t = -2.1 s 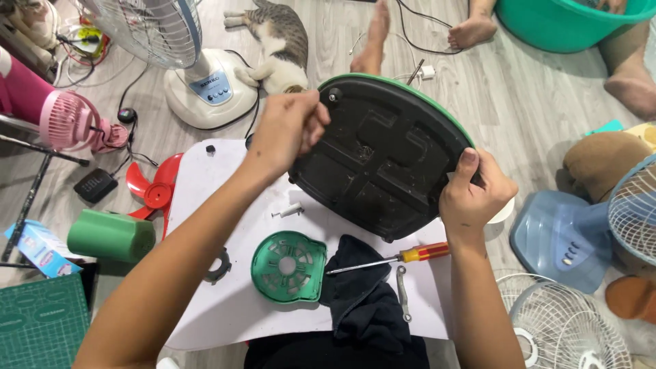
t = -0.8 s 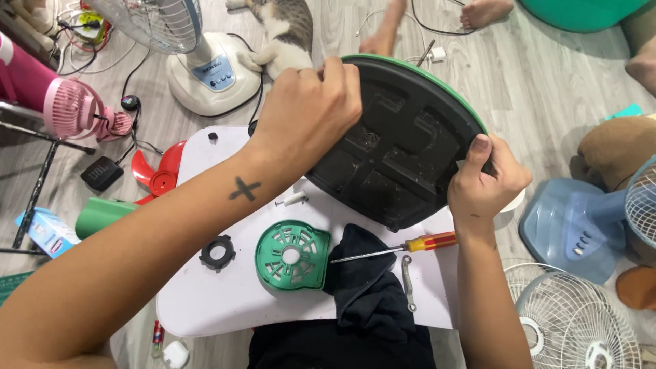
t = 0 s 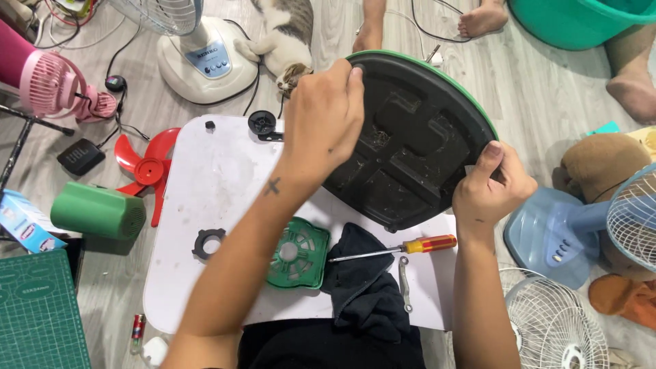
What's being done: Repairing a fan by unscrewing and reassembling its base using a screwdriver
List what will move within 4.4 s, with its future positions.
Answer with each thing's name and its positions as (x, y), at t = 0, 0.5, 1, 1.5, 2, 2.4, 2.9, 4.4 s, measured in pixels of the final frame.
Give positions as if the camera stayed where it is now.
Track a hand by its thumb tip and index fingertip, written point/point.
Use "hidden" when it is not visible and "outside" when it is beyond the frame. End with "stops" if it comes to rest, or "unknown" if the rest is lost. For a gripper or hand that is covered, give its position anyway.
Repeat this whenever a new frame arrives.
left hand: (354, 71)/(345, 93) (344, 68)/(337, 66) (357, 77)/(361, 74) (363, 75)/(362, 69) (364, 78)/(364, 56) (360, 75)/(367, 53) (360, 70)/(356, 63) (362, 71)/(361, 72)
right hand: (497, 144)/(481, 158) (504, 143)/(490, 171) (513, 146)/(499, 175) (506, 146)/(491, 176) (503, 148)/(488, 173) (502, 148)/(485, 175) (496, 150)/(477, 169) (500, 154)/(485, 171)

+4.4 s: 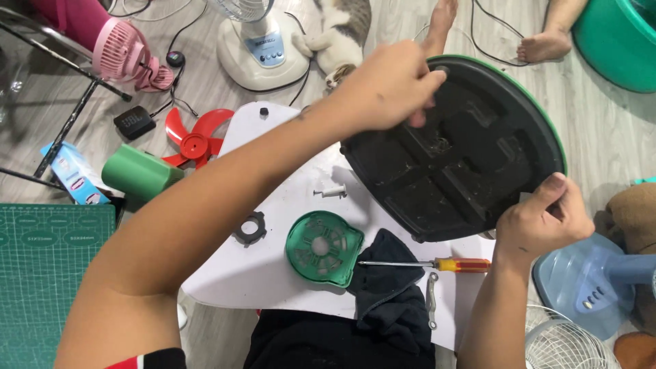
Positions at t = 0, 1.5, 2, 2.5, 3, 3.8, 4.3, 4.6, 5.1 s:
black and green fan base: (455, 149) (459, 147) (452, 150) (444, 151) stops
left hand: (436, 75)/(435, 76) (439, 73)/(436, 94) (426, 64)/(430, 48) (433, 66)/(411, 106) (433, 65)/(414, 104) (417, 69)/(399, 76) (421, 74)/(395, 80) (416, 63)/(401, 69) (410, 77)/(397, 79)
right hand: (562, 176)/(539, 193) (559, 176)/(540, 186) (553, 174)/(534, 175) (541, 173)/(521, 185) (544, 174)/(529, 170) (535, 170)/(525, 165) stops

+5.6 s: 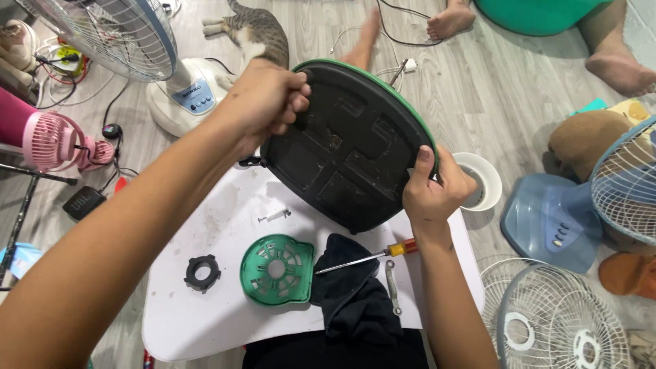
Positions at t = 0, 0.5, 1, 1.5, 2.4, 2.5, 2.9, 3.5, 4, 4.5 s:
black and green fan base: (348, 146) (351, 145) (355, 147) (353, 147) (344, 144) (344, 143) (353, 143) (350, 134) (359, 142) (352, 176)
red and yellow screwdriver: (387, 251) (387, 251) (387, 251) (387, 251) (387, 251) (408, 248) (403, 246) (174, 87) (163, 85) (223, 74)
small silver screw: hidden hidden hidden hidden (302, 85) (304, 81) (316, 79) (328, 62) (336, 72) (307, 119)
left hand: (301, 78)/(304, 98) (289, 80)/(279, 76) (300, 89)/(285, 93) (304, 83)/(292, 106) (391, 264)/(392, 256) (404, 254)/(404, 247) (392, 247)/(390, 238) (228, 93)/(164, 58) (220, 89)/(149, 57) (205, 73)/(162, 36)
right hand: (426, 147)/(424, 145) (428, 144)/(427, 141) (430, 146)/(430, 142) (430, 147)/(429, 143) (428, 145)/(420, 148) (429, 146)/(422, 148) (418, 150)/(433, 143) (412, 156)/(437, 127) (428, 162)/(442, 138) (420, 196)/(440, 161)

